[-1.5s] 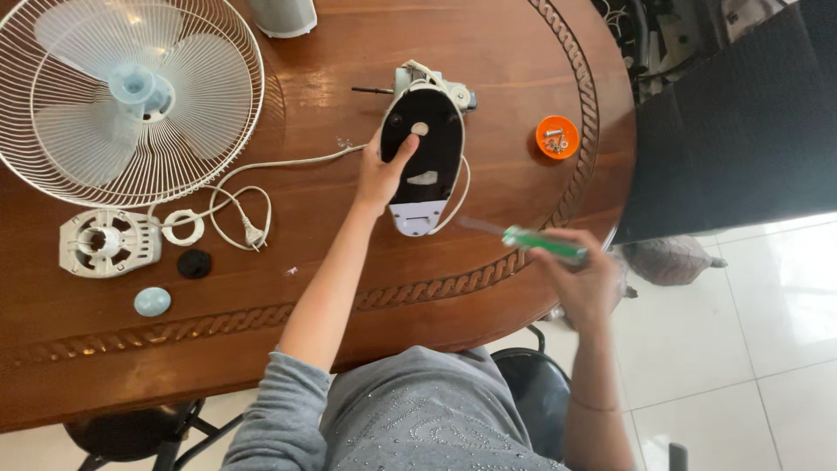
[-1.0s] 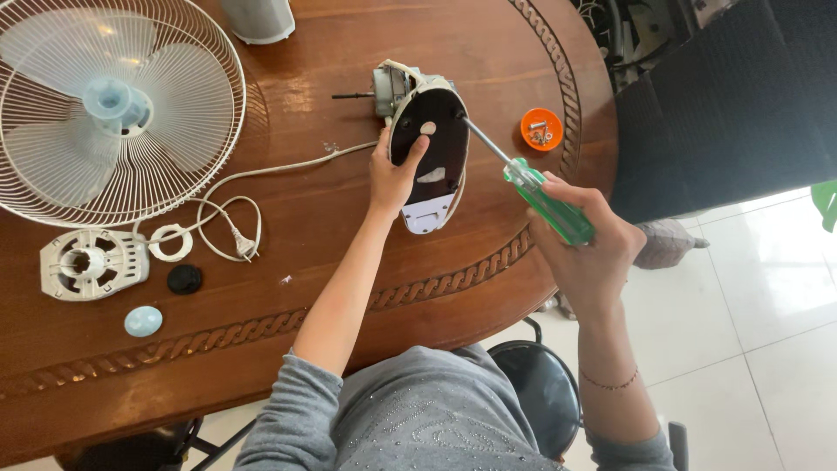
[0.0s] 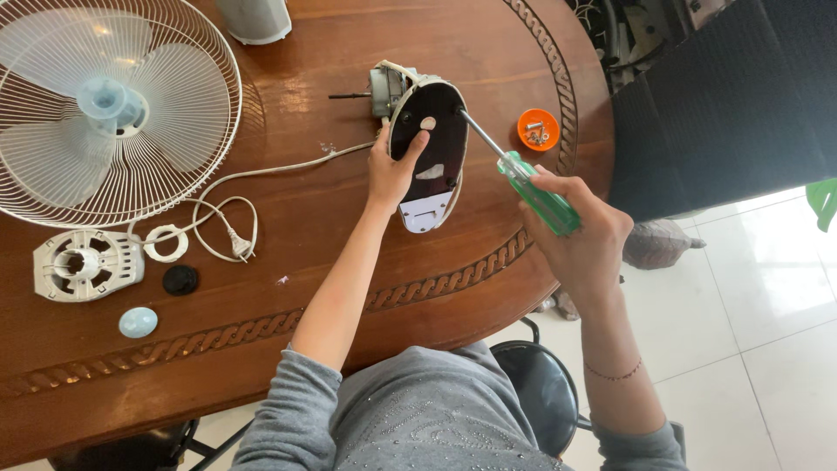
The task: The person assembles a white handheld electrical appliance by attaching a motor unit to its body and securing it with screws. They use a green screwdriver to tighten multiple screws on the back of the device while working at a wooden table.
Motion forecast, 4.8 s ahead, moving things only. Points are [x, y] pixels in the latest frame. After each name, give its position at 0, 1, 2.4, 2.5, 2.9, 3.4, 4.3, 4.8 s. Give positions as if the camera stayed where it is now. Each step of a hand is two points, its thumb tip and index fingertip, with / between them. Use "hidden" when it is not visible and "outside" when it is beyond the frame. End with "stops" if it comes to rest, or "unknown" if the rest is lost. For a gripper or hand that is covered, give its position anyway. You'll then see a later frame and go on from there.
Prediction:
green-handled screwdriver: [518, 170] [504, 145] [498, 145] [499, 140] [499, 144] [501, 142] [486, 139] [483, 143]
small black rubber foot with screw: [459, 110] [463, 110] [444, 99] [444, 97] [445, 100] [445, 98] [445, 92] [439, 101]
left hand: [426, 134]/[415, 120] [430, 133]/[415, 120] [410, 124]/[403, 111] [411, 124]/[404, 110] [413, 123]/[404, 113] [413, 121]/[405, 115] [419, 126]/[408, 53] [435, 118]/[416, 67]
right hand: [525, 202]/[540, 178] [522, 175]/[517, 138] [515, 176]/[514, 137] [516, 173]/[517, 136] [511, 173]/[519, 138] [521, 175]/[531, 110] [517, 163]/[494, 122] [515, 166]/[494, 110]

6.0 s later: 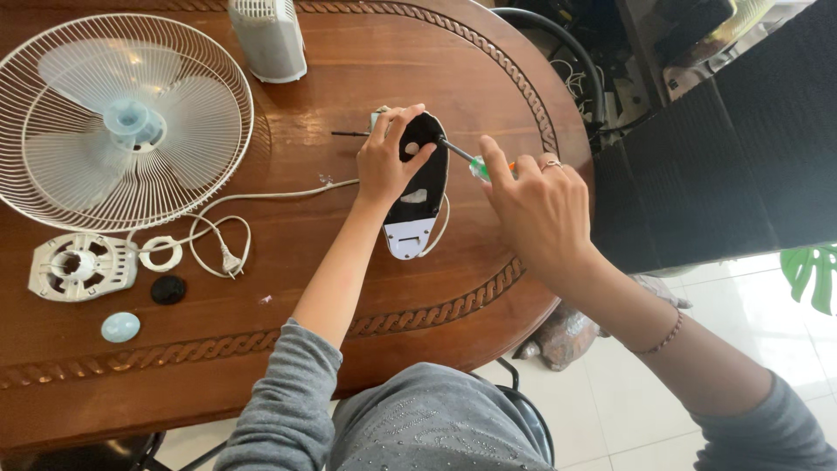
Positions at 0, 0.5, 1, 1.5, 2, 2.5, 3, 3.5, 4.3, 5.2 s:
green-handled screwdriver: [480, 169] [480, 165] [474, 166] [481, 172] [485, 172] [490, 173] [499, 187] [504, 192] [506, 151] [464, 133]
right hand: [487, 184]/[485, 134] [513, 181]/[482, 131] [509, 180]/[473, 130] [515, 190]/[488, 141] [506, 185]/[504, 151] [517, 192]/[515, 157] [518, 200]/[521, 167] [505, 205]/[527, 195] [492, 174]/[508, 163] [436, 152]/[446, 141]

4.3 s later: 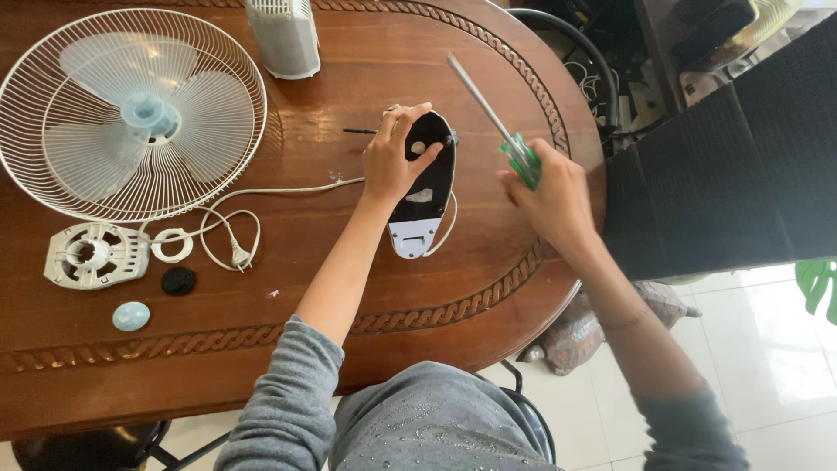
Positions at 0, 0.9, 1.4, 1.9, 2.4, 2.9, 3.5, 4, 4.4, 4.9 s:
green-handled screwdriver: [515, 150] [473, 131] [474, 131] [511, 149] [573, 207] [586, 202] [550, 185] [546, 187] [582, 178] [594, 195]
white fan body with black base plate and motor: [420, 182] [417, 184] [417, 186] [421, 184] [432, 190] [443, 184] [453, 187] [453, 188] [450, 185] [443, 191]
small black rubber foot with screw: [449, 139] [446, 145] [443, 145] [465, 162] [527, 209] [557, 212] [541, 202] hidden hidden hidden
left hand: [440, 144]/[426, 107] [437, 148]/[425, 110] [435, 149]/[425, 111] [432, 148]/[424, 112] [440, 154]/[435, 121] [446, 154]/[438, 126] [453, 164]/[437, 139] [452, 166]/[438, 140] [430, 161]/[434, 138] [418, 152]/[445, 132]
right hand: [500, 173]/[517, 162] [444, 150]/[454, 139] [442, 151]/[454, 138] [464, 166]/[484, 161] [530, 217]/[549, 214] [558, 216]/[570, 213] [543, 205]/[549, 198] [545, 206]/[550, 193] [576, 195]/[573, 193] [613, 222]/[626, 192]

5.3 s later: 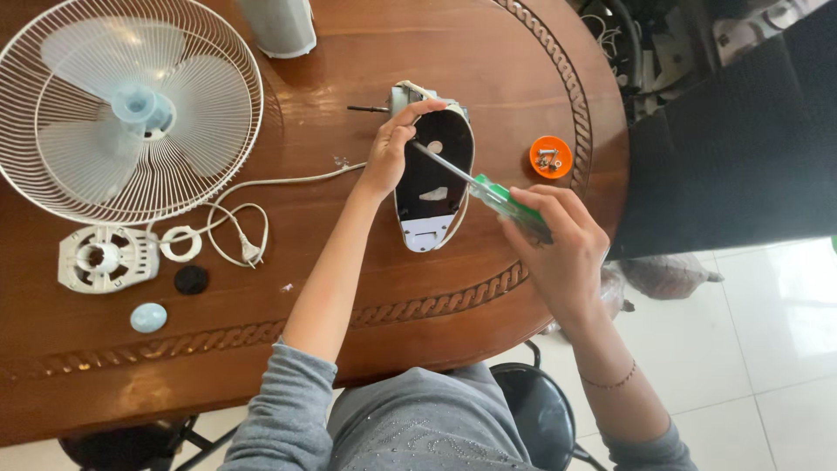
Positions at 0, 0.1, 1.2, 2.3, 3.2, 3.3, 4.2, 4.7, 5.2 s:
green-handled screwdriver: [487, 191] [483, 189] [442, 176] hidden [449, 169] [447, 166] [440, 168] stops
small black rubber foot with screw: [411, 141] [411, 141] [418, 132] hidden [413, 122] [414, 122] [413, 125] [409, 126] [404, 121]
left hand: [410, 132]/[442, 111] [410, 131]/[441, 110] [427, 102]/[450, 94] [452, 105]/[475, 97] [422, 93]/[447, 83] [423, 94]/[448, 85] [425, 98]/[450, 89] [417, 93]/[441, 84] [410, 91]/[433, 81]
right hand: [507, 216]/[518, 189] [502, 214]/[513, 187] [451, 204]/[458, 165] [490, 194]/[439, 122] [479, 191]/[455, 132] [484, 183]/[444, 127] [464, 181]/[430, 123] [469, 183]/[425, 125] [453, 186]/[446, 116]

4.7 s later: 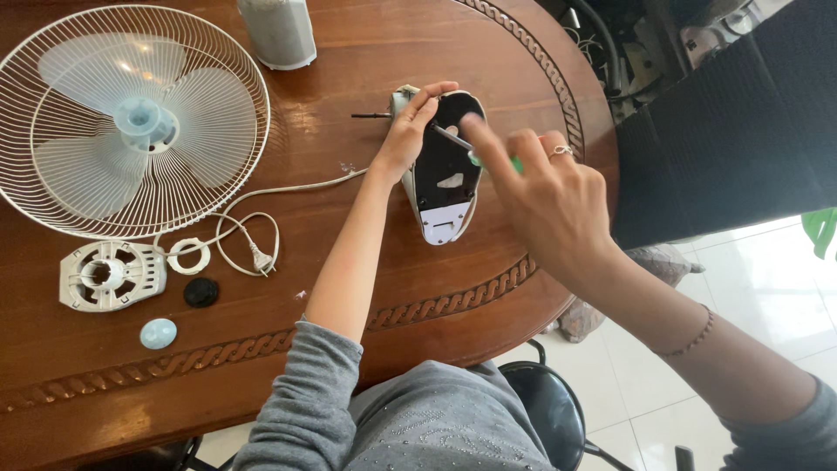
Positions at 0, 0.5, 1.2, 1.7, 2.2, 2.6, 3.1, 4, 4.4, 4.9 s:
green-handled screwdriver: [476, 156] [475, 154] [480, 153] [482, 147] [480, 155] [474, 150] [478, 157] [533, 197] [547, 235] [543, 239]
white fan body with black base plate and motor: [447, 165] [444, 163] [444, 160] [447, 162] [446, 162] [444, 162] [440, 165] [455, 187] [462, 200] [467, 201]
small black rubber foot with screw: [433, 126] [429, 122] [427, 120] [438, 125] [434, 125] [431, 125] [423, 127] [460, 168] [478, 193] [489, 193]
left hand: [433, 99]/[455, 90] [427, 96]/[448, 87] [424, 93]/[445, 83] [436, 98]/[456, 89] [432, 95]/[454, 87] [429, 94]/[451, 85] [415, 106]/[429, 95] [447, 166]/[442, 141] [461, 177]/[455, 157] [470, 177]/[463, 158]
right hand: [503, 170]/[467, 115] [486, 175]/[482, 108] [486, 181]/[507, 124] [514, 163]/[500, 116] [477, 180]/[504, 123] [497, 170]/[486, 122] [488, 173]/[504, 148] [559, 234]/[565, 183] [566, 255]/[568, 218] [556, 267]/[558, 236]

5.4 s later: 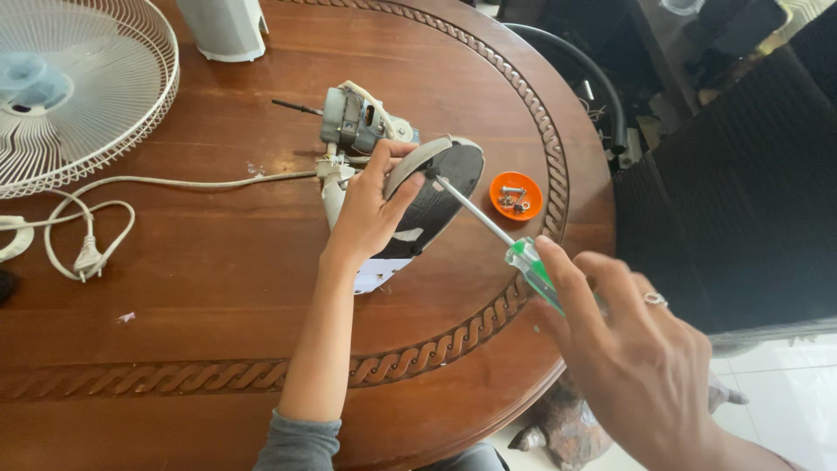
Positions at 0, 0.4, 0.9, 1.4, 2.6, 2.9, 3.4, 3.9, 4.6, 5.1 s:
green-handled screwdriver: [524, 255] [537, 253] [540, 247] [534, 258] [554, 266] [499, 280] [484, 283] stops
white fan body with black base plate and motor: [418, 209] [420, 211] [420, 214] [421, 213] [418, 216] [420, 217] [422, 220] stops
small black rubber foot with screw: [432, 171] [429, 172] [435, 177] [436, 180] [419, 181] [421, 183] [426, 190] [432, 198] [442, 210] [536, 203]
left hand: [421, 171]/[417, 149] [418, 174]/[415, 149] [424, 176]/[418, 150] [424, 175]/[420, 148] [416, 181]/[425, 172] [421, 183]/[431, 174] [420, 192]/[437, 181] [427, 202]/[446, 183] [425, 206]/[452, 181] [425, 200]/[446, 169]
right hand: [540, 307]/[548, 243] [548, 284]/[567, 238] [546, 275]/[556, 210] [545, 278]/[561, 251] [553, 289]/[572, 264] [497, 297]/[508, 276] [477, 249]/[487, 219] [438, 198]/[442, 194] [451, 217]/[453, 208] [538, 203]/[545, 200]

